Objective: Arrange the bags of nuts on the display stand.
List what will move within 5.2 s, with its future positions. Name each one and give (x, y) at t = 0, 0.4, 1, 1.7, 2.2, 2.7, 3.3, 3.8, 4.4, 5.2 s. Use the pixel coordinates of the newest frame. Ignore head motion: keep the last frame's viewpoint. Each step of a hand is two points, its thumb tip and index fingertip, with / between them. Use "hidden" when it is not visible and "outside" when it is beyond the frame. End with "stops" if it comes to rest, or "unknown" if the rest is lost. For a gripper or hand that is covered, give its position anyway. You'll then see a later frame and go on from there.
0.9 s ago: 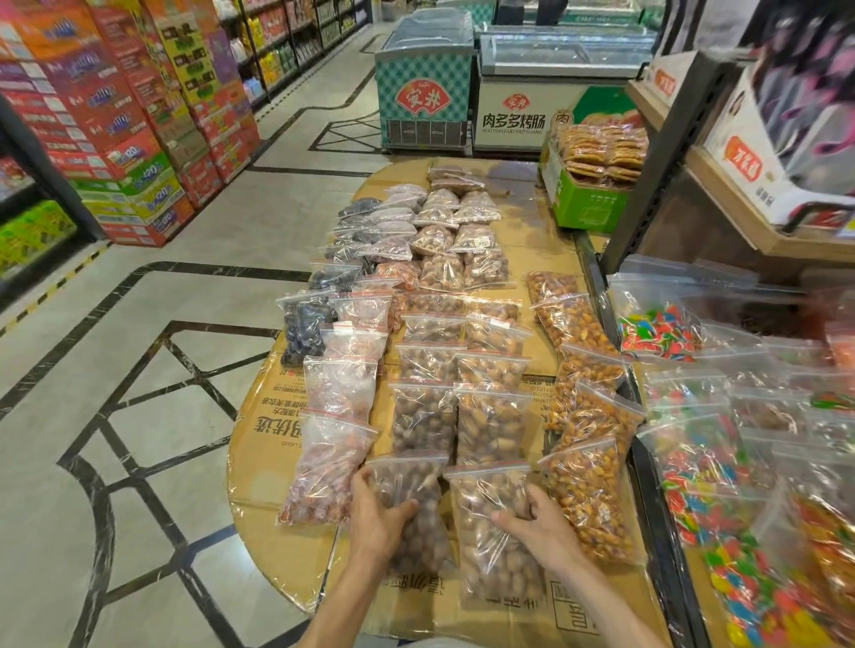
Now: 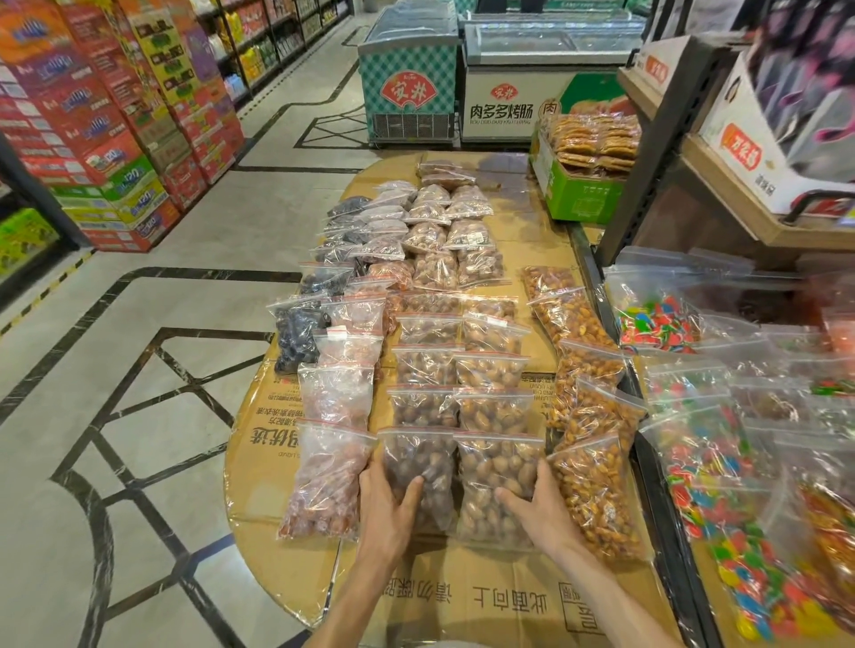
clear bag of dark brown nuts: (421, 478) (437, 485) (378, 489) stops
clear bag of pecans: (497, 488) (498, 491) (468, 495) stops
clear bag of almonds: (588, 369) (588, 369) (588, 369) (588, 369) (588, 369) (588, 369) (583, 364) (580, 354) (580, 354) (591, 346)
left hand: (422, 474)/(382, 443) (450, 432)/(418, 386) (555, 358)/(538, 322) (574, 311)/(539, 295) (573, 305)/(543, 288) (574, 326)/(554, 297) (573, 362)/(553, 348) (561, 350)/(559, 349) (559, 358)/(555, 354) (574, 412)/(568, 417)
right hand: (489, 484)/(527, 445) (503, 457)/(550, 400) (578, 370)/(611, 323) (574, 318)/(594, 287) (572, 315)/(595, 294) (581, 328)/(599, 306) (602, 362)/(609, 336) (598, 344)/(591, 339) (604, 344)/(604, 319) (619, 381)/(615, 389)

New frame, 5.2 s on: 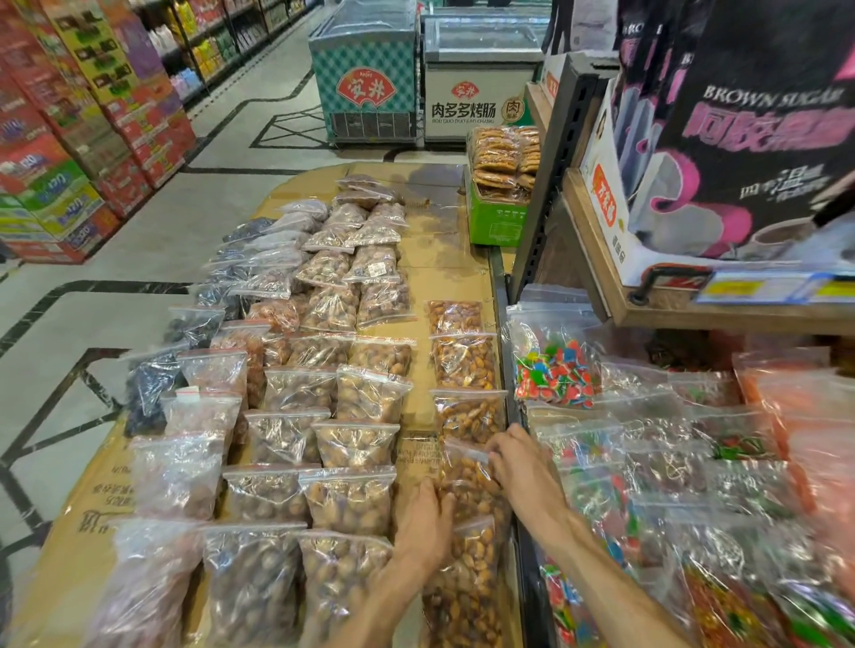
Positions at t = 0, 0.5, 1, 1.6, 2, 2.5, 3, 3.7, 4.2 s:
clear bag of almonds: (466, 584) (466, 584) (466, 584) (466, 584) (466, 585) (464, 572) (471, 502) (478, 501) (485, 488)
left hand: (449, 487)/(445, 491) (456, 477)/(436, 445) (453, 476)/(431, 444) (458, 474)/(430, 437) (455, 544)/(424, 490) (449, 588)/(430, 541) (467, 547)/(423, 492) (462, 552)/(428, 486) (454, 567)/(441, 502)
right hand: (496, 453)/(490, 464) (486, 456)/(514, 419) (486, 454)/(514, 415) (480, 475)/(519, 423) (474, 548)/(502, 497) (469, 576)/(486, 554) (476, 548)/(518, 491) (485, 552)/(520, 497) (478, 567)/(517, 498)

